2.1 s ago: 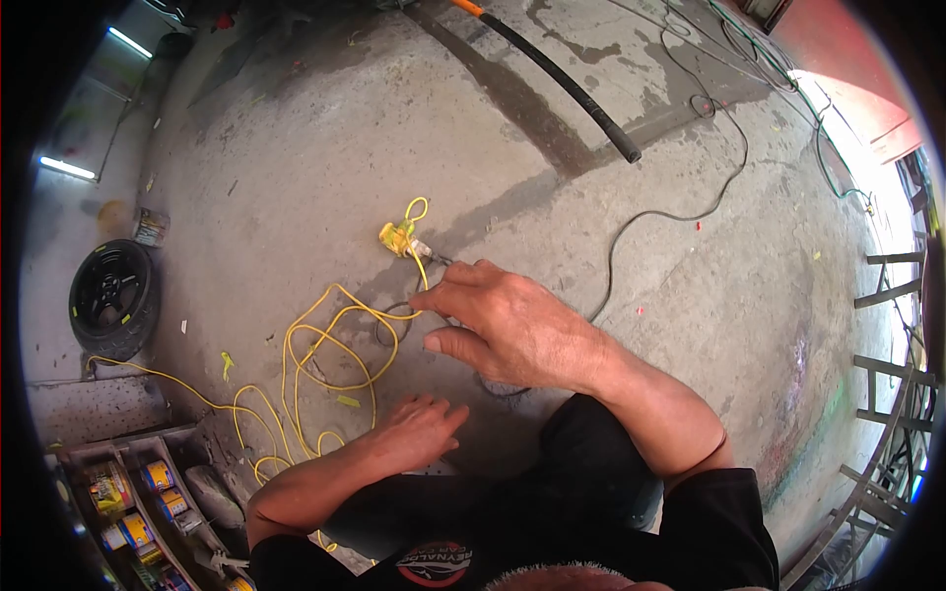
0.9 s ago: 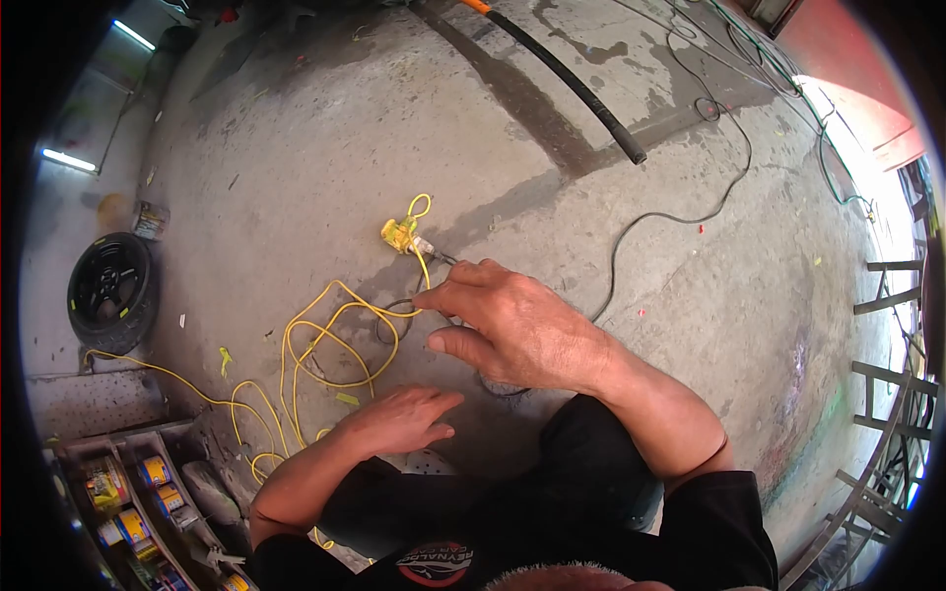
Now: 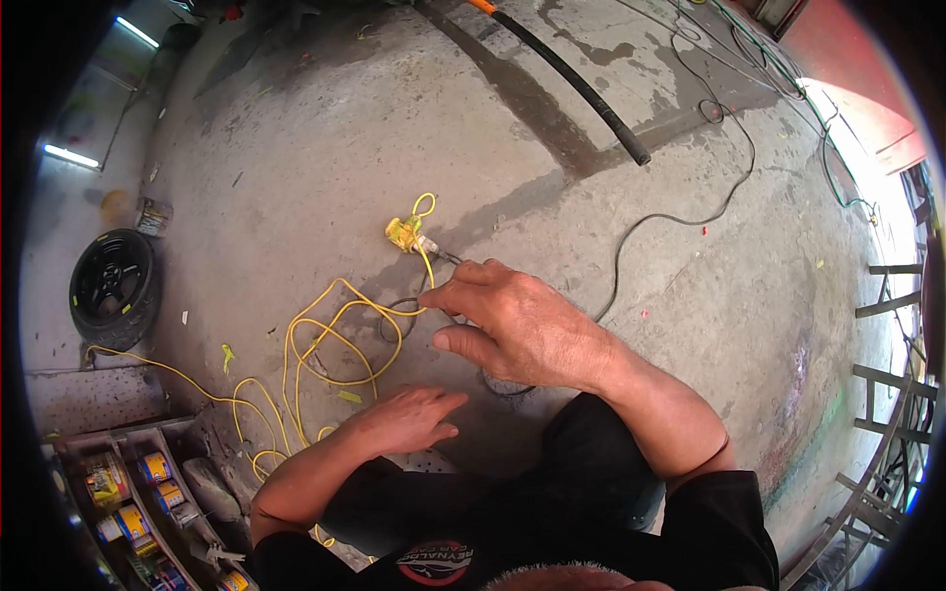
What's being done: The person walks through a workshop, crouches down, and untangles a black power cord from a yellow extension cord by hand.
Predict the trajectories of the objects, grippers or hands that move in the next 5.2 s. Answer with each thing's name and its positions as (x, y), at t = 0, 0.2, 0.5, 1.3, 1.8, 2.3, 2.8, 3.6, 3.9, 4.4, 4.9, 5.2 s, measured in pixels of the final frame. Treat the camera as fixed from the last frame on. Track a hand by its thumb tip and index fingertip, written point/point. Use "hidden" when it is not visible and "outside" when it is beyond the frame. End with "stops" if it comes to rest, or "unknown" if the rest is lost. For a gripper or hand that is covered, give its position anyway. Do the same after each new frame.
left hand: (453, 435)/(459, 399) (454, 435)/(459, 398) (454, 436)/(459, 400) (454, 435)/(459, 399) (453, 434)/(459, 401) (454, 441)/(461, 405) (462, 453)/(472, 419) (463, 456)/(473, 421) (463, 453)/(472, 418) (461, 452)/(470, 416) (450, 424)/(453, 392) (452, 427)/(455, 395)

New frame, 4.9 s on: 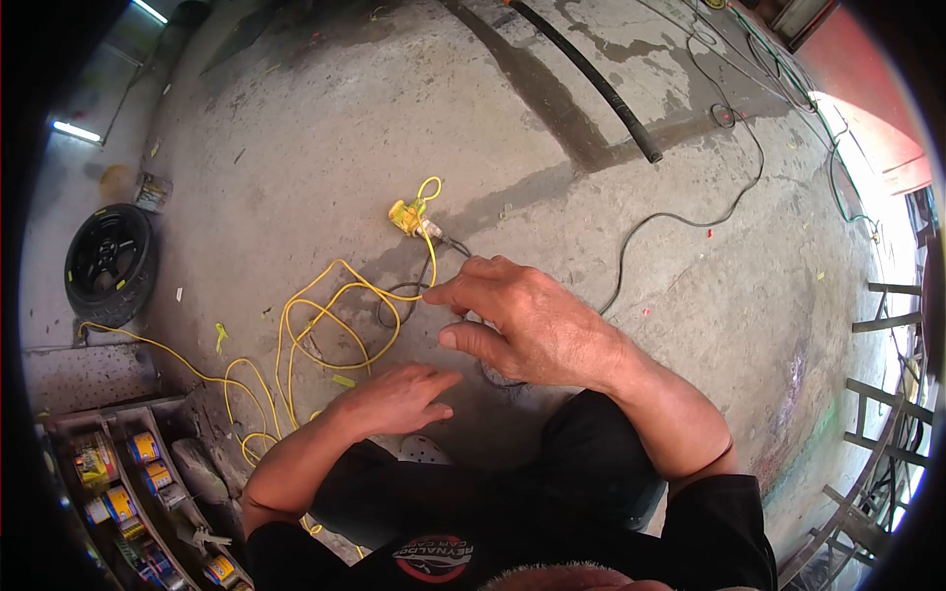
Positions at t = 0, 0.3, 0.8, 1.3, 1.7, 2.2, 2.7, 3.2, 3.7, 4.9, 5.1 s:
left hand: (449, 415)/(453, 382) (451, 418)/(455, 384) (450, 418)/(455, 386) (452, 421)/(458, 388) (454, 423)/(460, 390) (453, 423)/(458, 393) (457, 432)/(466, 397) (455, 433)/(464, 398) (455, 432)/(464, 397) (452, 428)/(451, 404) (453, 426)/(450, 403)

